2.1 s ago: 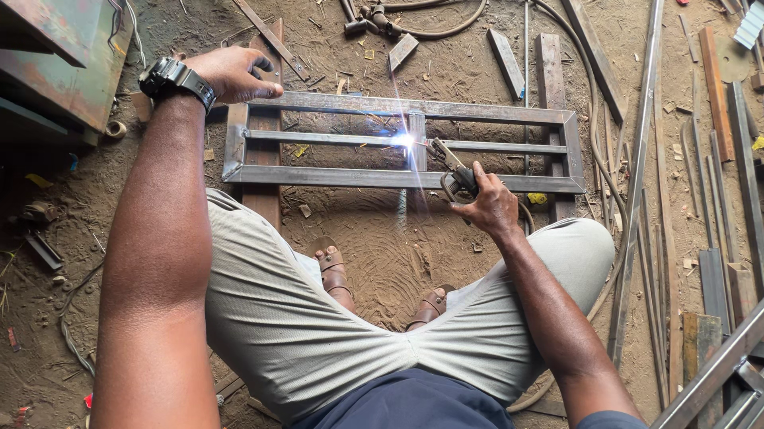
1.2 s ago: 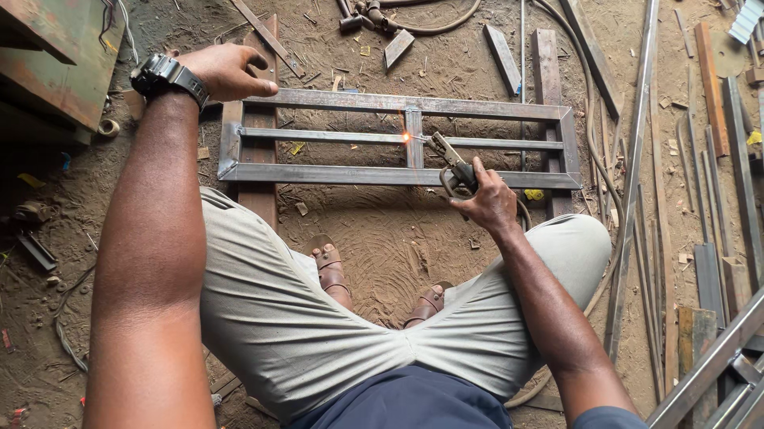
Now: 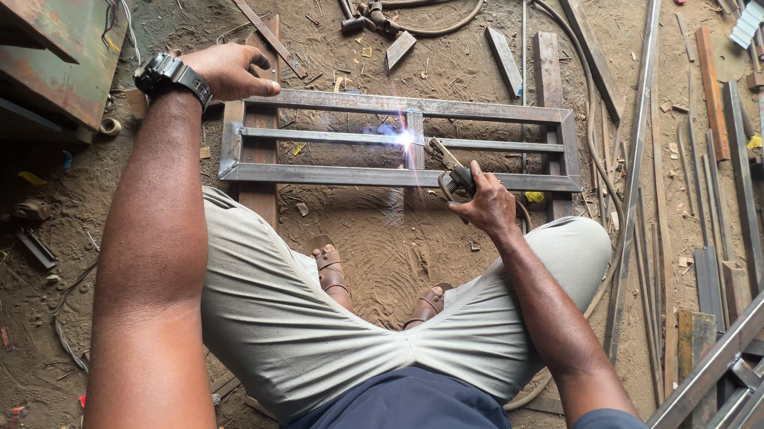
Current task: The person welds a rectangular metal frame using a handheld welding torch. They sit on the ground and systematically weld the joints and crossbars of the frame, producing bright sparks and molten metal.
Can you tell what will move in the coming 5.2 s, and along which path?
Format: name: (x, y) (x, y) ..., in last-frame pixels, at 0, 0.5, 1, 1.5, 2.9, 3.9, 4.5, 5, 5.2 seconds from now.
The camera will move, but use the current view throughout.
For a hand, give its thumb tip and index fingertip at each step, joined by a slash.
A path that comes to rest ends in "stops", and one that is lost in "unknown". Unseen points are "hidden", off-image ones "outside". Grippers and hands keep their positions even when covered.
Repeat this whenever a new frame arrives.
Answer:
welding electrode holder with cable: (457, 173) (456, 173) (457, 173) (462, 169) (465, 199) stops
left hand: (280, 89)/(264, 59) (279, 89)/(263, 62) (281, 91)/(264, 60) (282, 90)/(268, 63) (302, 90)/(282, 62) (302, 95)/(285, 62) stops
right hand: (448, 209)/(475, 162) (448, 210)/(475, 163) (448, 208)/(475, 163) (450, 202)/(480, 157) (456, 234)/(484, 191) stops

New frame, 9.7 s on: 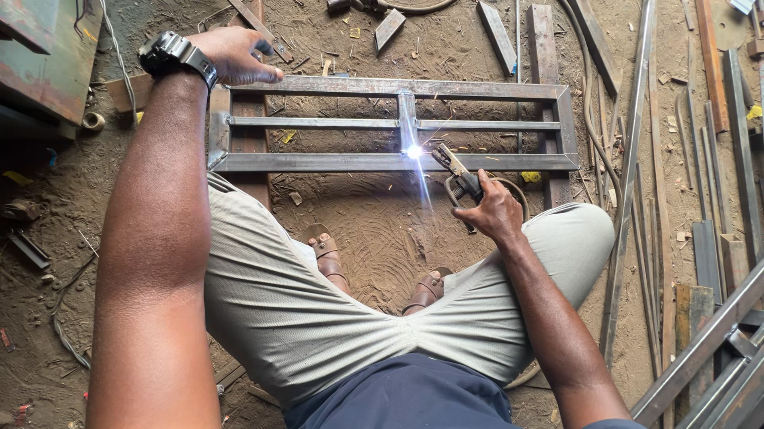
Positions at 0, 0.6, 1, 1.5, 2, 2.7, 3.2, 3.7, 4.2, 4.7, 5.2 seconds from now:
welding electrode holder with cable: (466, 179) (465, 179) (465, 178) (465, 179) (462, 178) (463, 177) (488, 155) (570, 156) outside outside (631, 123)
left hand: (285, 79)/(267, 46) (288, 81)/(272, 43) (287, 82)/(273, 47) (286, 79)/(268, 47) (284, 78)/(264, 47) (288, 80)/(269, 45) (290, 81)/(275, 49) (383, 76)/(376, 44) (516, 119)/(530, 88) (519, 117)/(527, 87) (428, 74)/(427, 46)
right hand: (455, 212)/(483, 173) (455, 212)/(484, 173) (455, 211)/(485, 171) (456, 213)/(484, 172) (453, 213)/(480, 170) (452, 212)/(480, 170) (470, 194)/(512, 156) (531, 195)/(599, 157) outside (751, 275)/outside (603, 144)/(639, 137)

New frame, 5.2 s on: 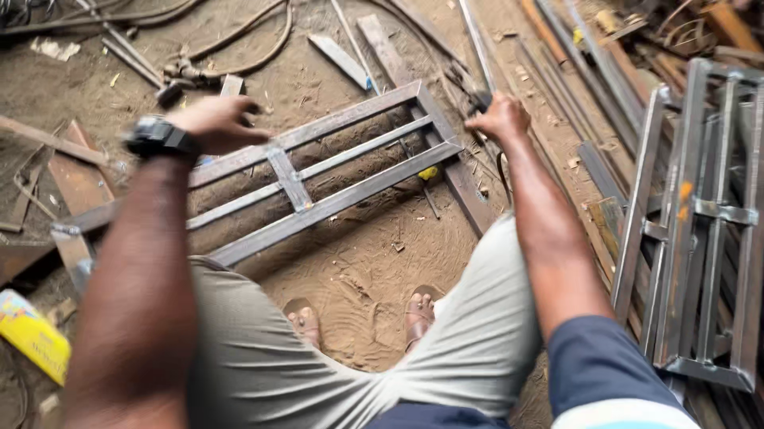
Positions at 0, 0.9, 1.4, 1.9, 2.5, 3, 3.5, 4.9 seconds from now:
welding electrode holder with cable: (474, 95) (468, 83) (446, 90) stops
left hand: (269, 140)/(258, 111) (289, 109)/(270, 63) (257, 122)/(237, 93) (282, 123)/(263, 96) (273, 130)/(254, 97) (270, 132)/(252, 97) stops
right hand: (462, 122)/(487, 104) (457, 109)/(486, 94) (434, 112)/(461, 91) (439, 115)/(467, 96) (437, 114)/(464, 90) (438, 115)/(461, 104) (437, 115)/(461, 97) (436, 117)/(464, 92)

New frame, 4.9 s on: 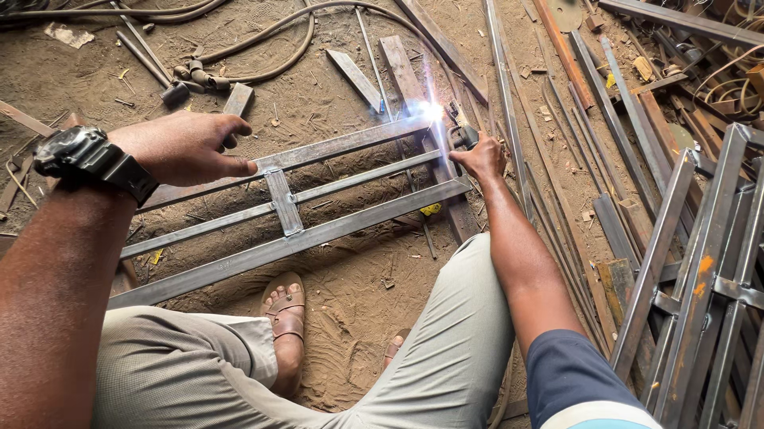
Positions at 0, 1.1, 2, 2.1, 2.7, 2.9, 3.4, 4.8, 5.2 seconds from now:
right hand: (447, 153)/(480, 131) (448, 151)/(483, 130) (445, 152)/(480, 132) (445, 152)/(480, 132) (451, 147)/(475, 139) (451, 152)/(477, 143) (446, 154)/(482, 133) (450, 155)/(472, 145) (448, 156)/(474, 141)

